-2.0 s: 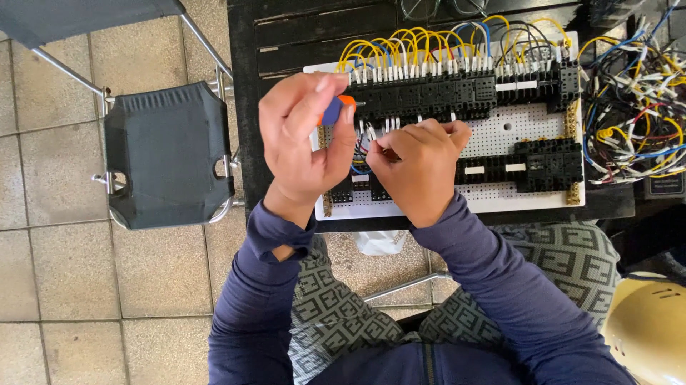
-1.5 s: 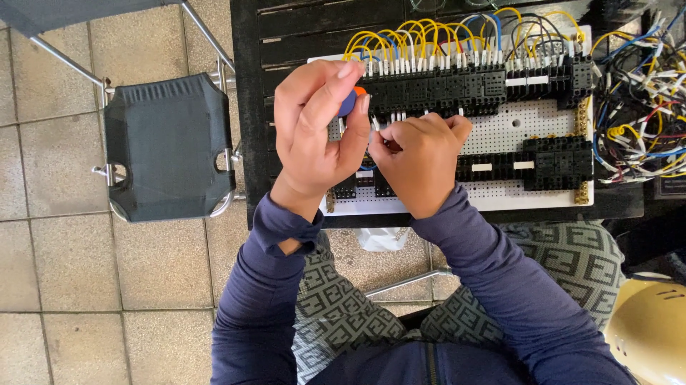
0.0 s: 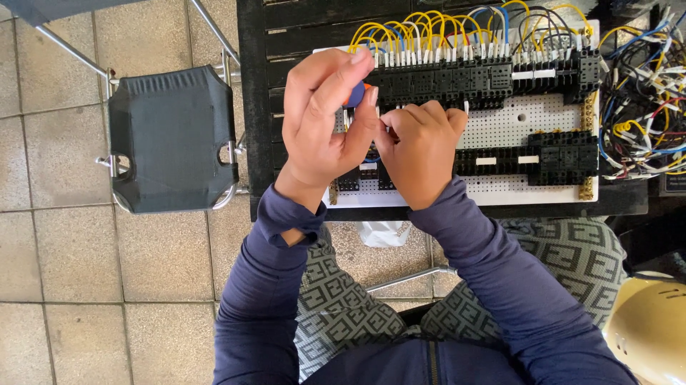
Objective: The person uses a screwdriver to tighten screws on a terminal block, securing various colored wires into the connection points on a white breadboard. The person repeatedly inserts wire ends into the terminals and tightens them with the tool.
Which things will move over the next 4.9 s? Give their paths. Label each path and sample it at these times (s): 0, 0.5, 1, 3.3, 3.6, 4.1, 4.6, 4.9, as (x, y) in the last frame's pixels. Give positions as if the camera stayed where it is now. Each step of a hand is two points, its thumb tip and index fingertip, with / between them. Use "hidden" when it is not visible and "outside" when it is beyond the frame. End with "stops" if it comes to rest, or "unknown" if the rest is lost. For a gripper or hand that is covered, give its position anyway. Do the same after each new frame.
orange and blue screwdriver: (358, 94) (365, 76) (383, 78) (379, 72) (384, 72) (382, 75) (381, 71) (380, 70)
left hand: (366, 87)/(361, 60) (376, 82)/(385, 34) (373, 80)/(393, 42) (381, 72)/(381, 24) (382, 76)/(391, 27) (377, 75)/(390, 25) (383, 81)/(397, 45) (382, 81)/(395, 45)
right hand: (375, 115)/(391, 139) (385, 120)/(398, 143) (433, 141)/(447, 123) outside (453, 140)/(449, 127) (436, 155)/(408, 135) (409, 126)/(413, 125) (419, 111)/(453, 96)

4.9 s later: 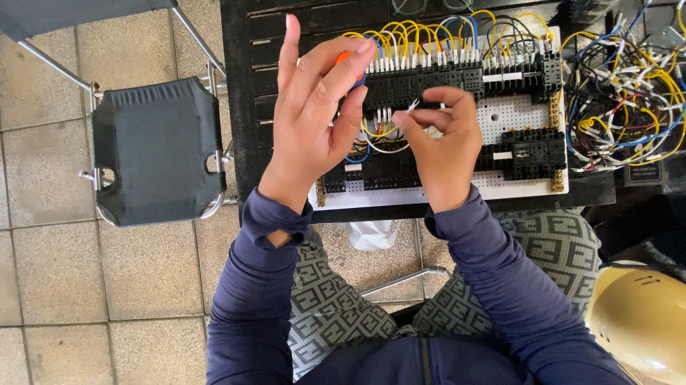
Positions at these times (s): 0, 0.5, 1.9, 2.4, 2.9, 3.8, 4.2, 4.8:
orange and blue screwdriver: (356, 75) (361, 63) (368, 59) (368, 57) (369, 56) (366, 58) (357, 75) (388, 81)
left hand: (358, 86)/(368, 52) (367, 82)/(381, 46) (375, 74)/(394, 43) (373, 75)/(393, 42) (373, 71)/(394, 40) (371, 77)/(390, 41) (368, 82)/(360, 54) (396, 89)/(399, 63)
right hand: (398, 115)/(428, 100) (402, 126)/(404, 113) (400, 130)/(399, 133) (401, 132)/(399, 133) (400, 131)/(399, 137) (401, 130)/(394, 124) (424, 141)/(417, 125) (404, 141)/(412, 116)

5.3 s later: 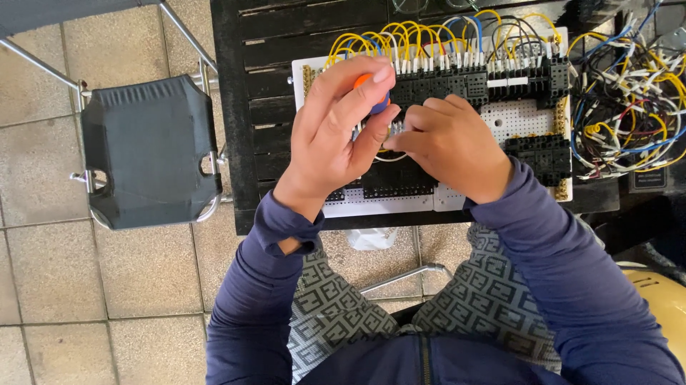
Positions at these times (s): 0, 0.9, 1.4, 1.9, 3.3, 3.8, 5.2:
orange and blue screwdriver: (376, 99) (387, 88) (419, 85) (411, 99) (359, 81) (376, 80) (374, 96)
left hand: (386, 106)/(385, 80) (395, 94)/(392, 59) (432, 101)/(441, 74) (437, 119)/(430, 57) (366, 89)/(370, 41) (394, 83)/(387, 50) (416, 88)/(391, 50)
right hand: (402, 134)/(400, 148) (414, 128)/(409, 123) (431, 114)/(427, 108) (398, 113)/(392, 111) (367, 104)/(368, 99) (380, 95)/(384, 109) outside/(669, 59)

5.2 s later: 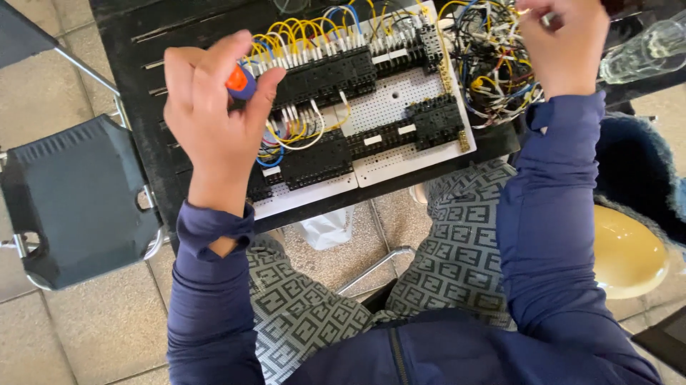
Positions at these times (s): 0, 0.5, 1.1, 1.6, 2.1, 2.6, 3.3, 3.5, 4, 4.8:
orange and blue screwdriver: (243, 84) (242, 85) (187, 98) (268, 189) (236, 175) (210, 154) (281, 144) (282, 147) (263, 146) (262, 129)
black wire: hidden (479, 37) (447, 46) (303, 139) (296, 136) (288, 127) (333, 142) (324, 129) (286, 144) (292, 144)
left hand: (282, 71)/(244, 39) (242, 82)/(225, 30) (186, 92)/(122, 54) (267, 148)/(274, 144) (261, 153)/(261, 153) (240, 128)/(241, 142) (302, 131)/(292, 146) (306, 133)/(294, 152) (272, 137)/(269, 146) (270, 117)/(270, 127)
right hand: (535, 10)/(519, 11) (464, 41)/(479, 31) (463, 18)/(453, 25) (325, 150)/(323, 147) (324, 140)/(318, 146) (339, 115)/(328, 117) (314, 161)/(304, 123) (317, 136)/(308, 128) (283, 126)/(285, 129) (297, 141)/(296, 143)

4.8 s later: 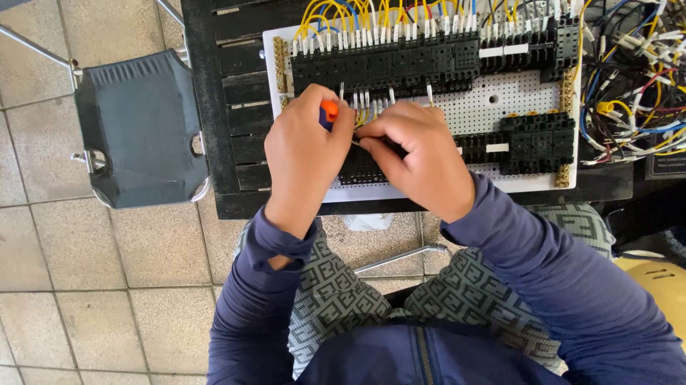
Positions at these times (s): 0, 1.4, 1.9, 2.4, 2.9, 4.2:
orange and blue screwdriver: (327, 114) (295, 102) (264, 46) (278, 42) (303, 59) (319, 62)
left hand: (339, 103)/(336, 114) (325, 97)/(300, 70) (262, 24)/outside (296, 28)/outside (334, 62)/(305, 13) (315, 66)/(311, 24)
right hand: (363, 137)/(362, 140) (365, 142)/(369, 137) (367, 141)/(369, 139) (366, 143)/(365, 136) (367, 140)/(369, 139) (377, 144)/(366, 133)

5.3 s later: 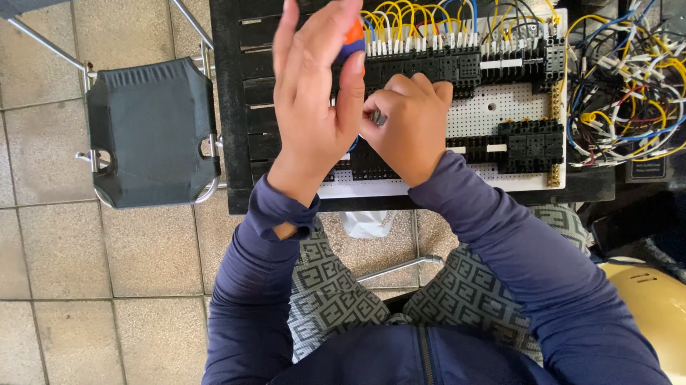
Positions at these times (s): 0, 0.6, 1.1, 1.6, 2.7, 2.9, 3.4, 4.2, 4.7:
orange and blue screwdriver: (353, 45) (340, 44) (339, 76) (378, 131) (359, 120) (364, 119) (295, 92) (279, 106) (347, 99)
black wire: (370, 118) (394, 111) (415, 107) (423, 103) (428, 97) (424, 98) (420, 111) (418, 123) (411, 122)
left hand: (353, 58)/(348, 13) (349, 53)/(341, 14) (342, 88)/(316, 72) (397, 121)/(408, 98) (381, 113)/(389, 107) (392, 110)/(391, 106) (379, 114)/(385, 121) (392, 106)/(400, 62) (352, 93)/(378, 50)
right hand: (365, 104)/(373, 120) (456, 77)/(476, 97) (432, 116)/(433, 118) (444, 109)/(430, 104) (455, 66)/(459, 60) (456, 71)/(460, 63) (448, 75)/(459, 67) (427, 102)/(436, 91) (425, 115)/(424, 124)

